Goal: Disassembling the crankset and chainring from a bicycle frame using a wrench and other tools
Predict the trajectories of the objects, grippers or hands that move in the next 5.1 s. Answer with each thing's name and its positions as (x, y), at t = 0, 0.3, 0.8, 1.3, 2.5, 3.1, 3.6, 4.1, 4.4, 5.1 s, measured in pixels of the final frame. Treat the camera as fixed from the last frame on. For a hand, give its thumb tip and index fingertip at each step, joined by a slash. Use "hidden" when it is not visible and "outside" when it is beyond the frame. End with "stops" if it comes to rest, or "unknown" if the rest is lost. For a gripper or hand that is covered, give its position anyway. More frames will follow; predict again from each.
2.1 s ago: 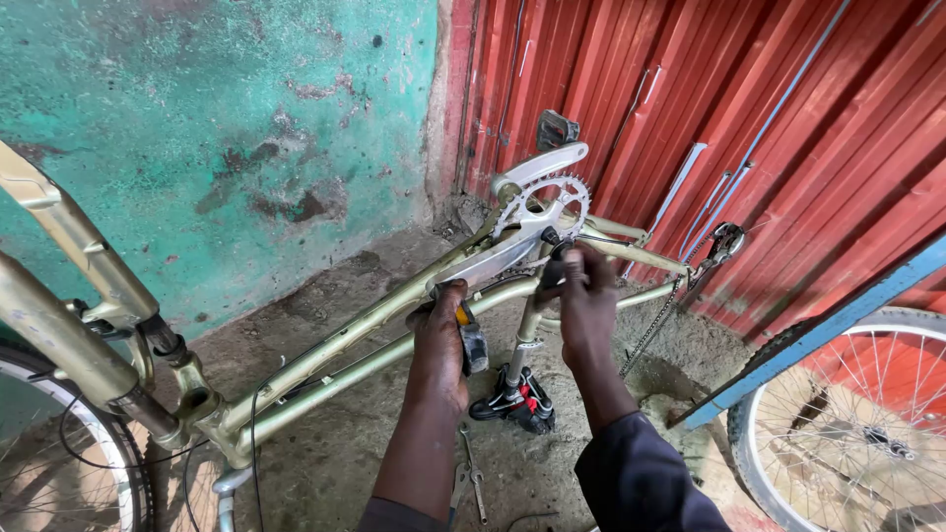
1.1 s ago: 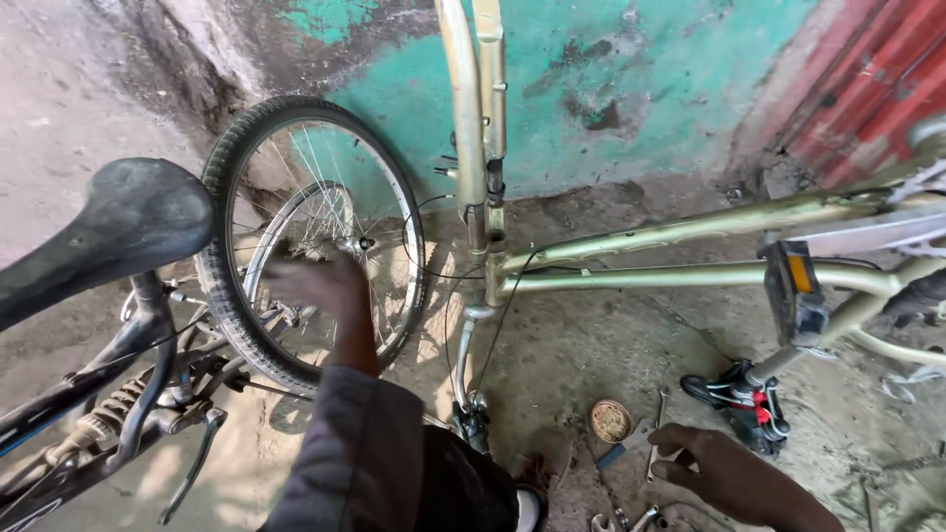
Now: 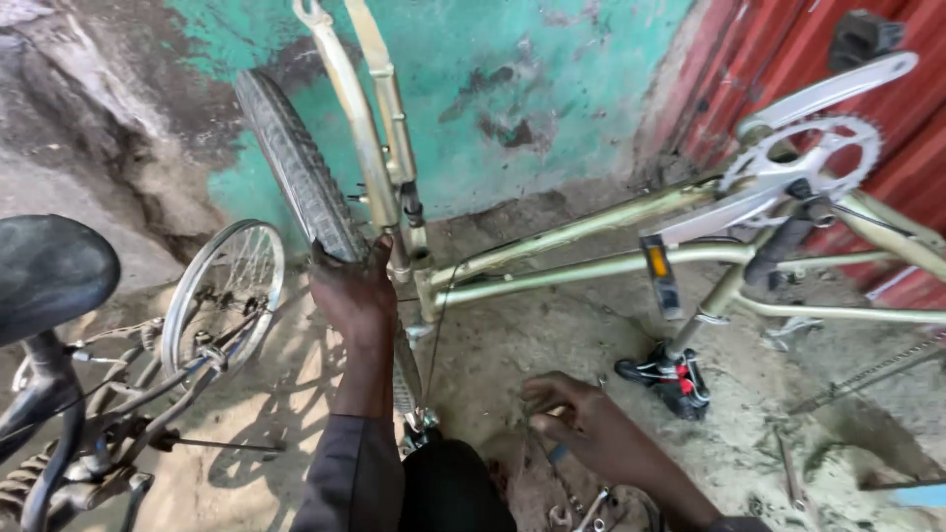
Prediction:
bicycle wheel with dusty knobby tire: (334, 248) (386, 236) (473, 262) (692, 340) outside outside outside stops
crank wrench with black wrapped handle: (780, 244) (780, 244) (780, 244) (780, 244) (780, 244) (780, 244) (780, 244) (756, 215) (903, 135) (763, 198)
silver crankset with chainring and pedals: (795, 177) (795, 177) (795, 177) (795, 177) (795, 177) (795, 177) (776, 180) (792, 170) stops
left hand: (393, 238)/(308, 246) (445, 184)/(352, 182) (579, 196)/(429, 173) (730, 306)/(615, 239) outside (798, 211)/(804, 214) (692, 249)/(676, 263) (686, 225)/(700, 253) (670, 226)/(675, 241) (631, 215)/(637, 250)
right hand: (534, 419)/(521, 394) (495, 418)/(515, 329) (574, 358)/(588, 328) (798, 361)/(825, 333) outside outside (788, 274)/(810, 254) (744, 223)/(725, 224) (834, 177)/(851, 139) (802, 197)/(750, 200)

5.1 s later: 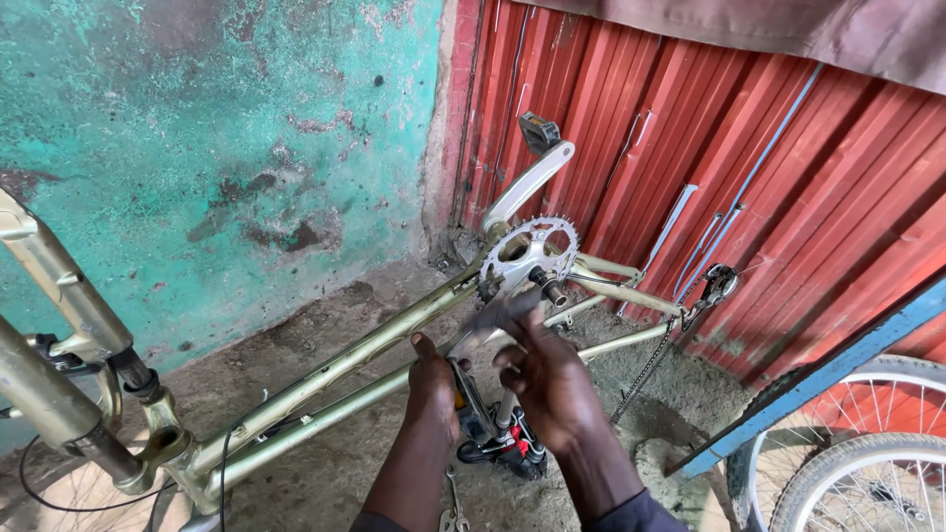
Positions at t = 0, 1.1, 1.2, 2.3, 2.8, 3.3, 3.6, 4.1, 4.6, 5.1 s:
crank wrench with black wrapped handle: (513, 307) (509, 322) (509, 324) (521, 264) (531, 324) (590, 272) (584, 272) (557, 310) (548, 306) (574, 269)
left hand: (412, 336)/(431, 361) (419, 344)/(445, 366) (420, 346)/(449, 366) (412, 336)/(442, 358) (412, 344)/(437, 362) (415, 337)/(443, 356) (437, 331)/(454, 355) (455, 336)/(462, 353) (460, 338)/(466, 360) (431, 277)/(439, 302)
right hand: (538, 310)/(503, 313) (495, 315)/(502, 328) (496, 318)/(501, 334) (539, 319)/(544, 326) (502, 333)/(518, 339) (575, 319)/(559, 284) (548, 306)/(579, 266) (541, 313)/(546, 323) (536, 320)/(547, 316) (572, 286)/(584, 256)

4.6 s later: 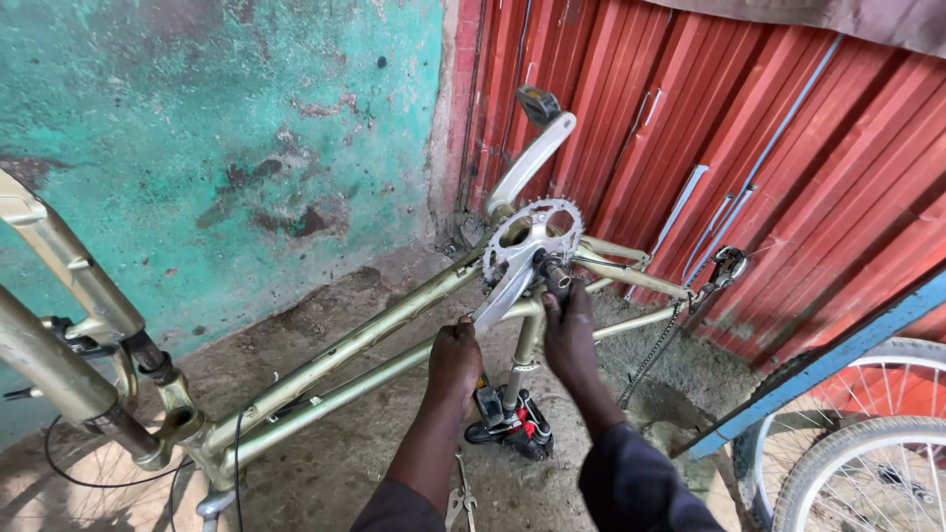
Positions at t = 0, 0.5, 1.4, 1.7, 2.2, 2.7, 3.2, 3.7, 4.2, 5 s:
crank wrench with black wrapped handle: (557, 284) (583, 246) (555, 253) (559, 256) (555, 287) (583, 265) (558, 257) (561, 257) (583, 279) (530, 300)
left hand: (469, 316)/(475, 337) (440, 252)/(449, 278) (493, 278)/(457, 288) (506, 271)/(475, 277) (514, 290)/(502, 313) (478, 293)/(466, 294) (473, 272)/(463, 279) (470, 276)/(469, 290) (483, 318)/(481, 320) (474, 314)/(468, 316)
right hand: (545, 298)/(556, 294) (581, 263)/(593, 233) (576, 269)/(586, 237) (575, 273)/(581, 232) (549, 281)/(537, 292) (571, 271)/(575, 252) (559, 228)/(553, 211) (563, 252)/(582, 240) (564, 289)/(588, 285) (542, 279)/(521, 299)

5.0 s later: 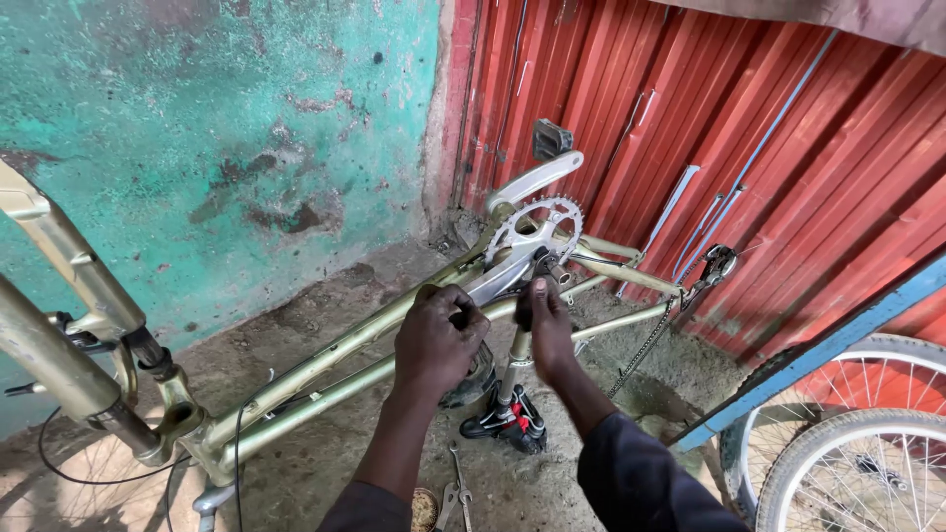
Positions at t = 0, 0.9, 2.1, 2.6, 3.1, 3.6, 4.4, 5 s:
crank wrench with black wrapped handle: (529, 301) (567, 255) (571, 256) (571, 261) (577, 262) (581, 253) (585, 349) (576, 341)
silver crankset with chainring and pedals: (532, 247) (529, 251) (530, 243) (529, 244) (538, 244) (533, 248) (528, 331) (519, 328)
left hand: (476, 316)/(470, 317) (448, 242)/(469, 270) (486, 277)/(469, 311) (479, 283)/(478, 310) (496, 284)/(482, 318) (493, 290)/(499, 316) (443, 355)/(436, 377) (424, 326)/(454, 361)
right hand: (541, 281)/(521, 300) (566, 276)/(586, 238) (565, 270)/(582, 234) (561, 281)/(581, 242) (560, 278)/(579, 250) (575, 262)/(579, 247) (604, 303)/(605, 311) (597, 303)/(600, 307)

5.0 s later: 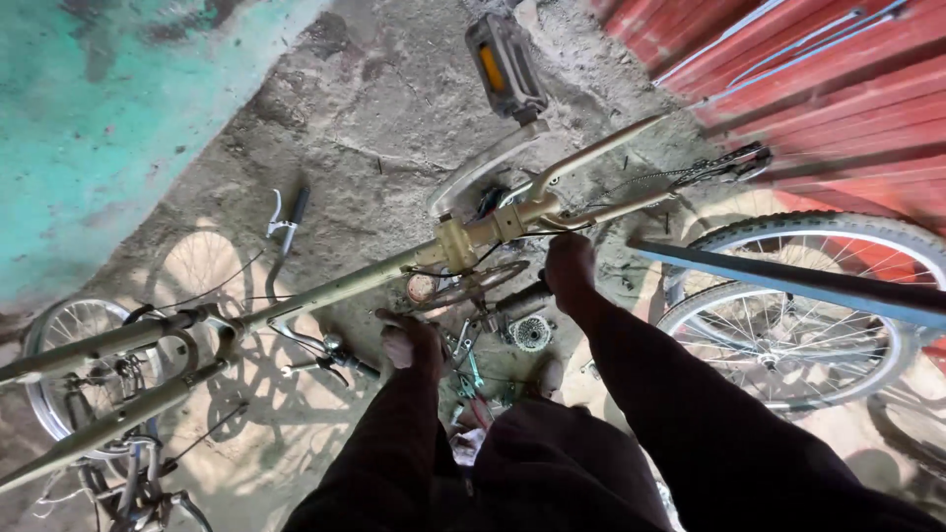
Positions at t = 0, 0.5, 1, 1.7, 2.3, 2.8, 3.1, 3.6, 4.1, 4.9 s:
crank wrench with black wrapped handle: (520, 300) (518, 304) (520, 294) (520, 318) (527, 319) (517, 305) (521, 316) (500, 341) (503, 329) (520, 326)
silver crankset with chainring and pedals: (470, 287) (472, 282) (472, 285) (466, 303) (468, 302) (463, 297) (459, 304) (455, 315) (459, 304) (465, 307)
left hand: (378, 315)/(410, 324) (361, 319)/(407, 332) (347, 331)/(392, 342) (385, 369)/(380, 376) (363, 371)/(364, 390) (360, 355)/(320, 377) (320, 321)/(325, 337) (324, 385)/(363, 395) (418, 355)/(396, 352) (422, 359)/(395, 361)
right hand: (556, 253)/(558, 257) (540, 258)/(544, 283) (549, 251)/(547, 276) (536, 267)/(549, 280) (589, 241)/(551, 265) (571, 256)/(577, 262) (561, 201)/(566, 206) (572, 251)/(546, 261) (585, 255)/(554, 263) (572, 261)/(547, 277)

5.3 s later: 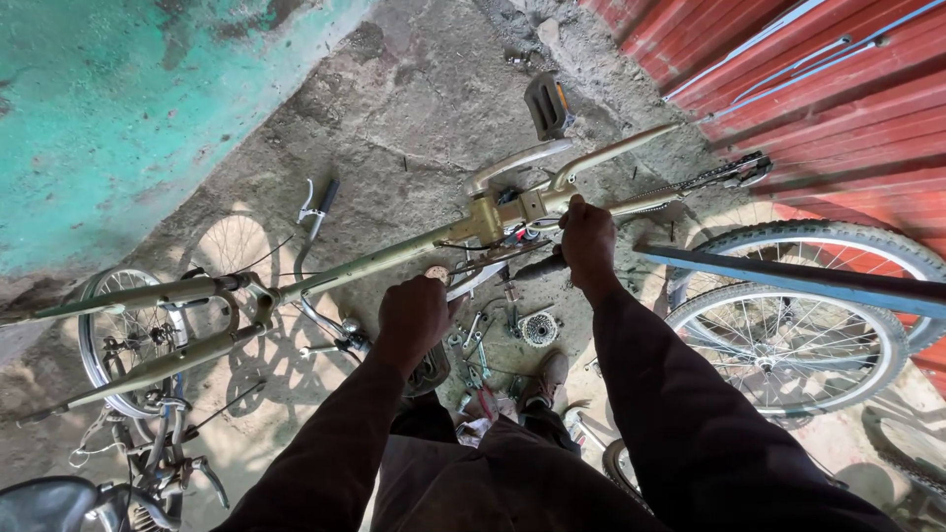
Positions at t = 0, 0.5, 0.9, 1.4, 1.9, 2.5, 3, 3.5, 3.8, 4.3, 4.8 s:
left hand: (456, 303)/(433, 305) (449, 302)/(431, 302) (447, 303)/(432, 303) (455, 301)/(440, 304) (458, 290)/(434, 294) (460, 281)/(442, 290) (453, 281)/(432, 280) (455, 291)/(447, 288) (456, 286)/(451, 288) (459, 294)/(447, 292) (462, 293)/(450, 296)
right hand: (576, 205)/(556, 229) (566, 208)/(558, 232) (566, 210)/(558, 233) (583, 281)/(586, 250) (580, 268)/(591, 241) (578, 250)/(587, 232) (580, 247)/(587, 242) (613, 133)/(602, 154) (648, 105)/(637, 134) (550, 290)/(562, 269) (552, 285)/(565, 271)

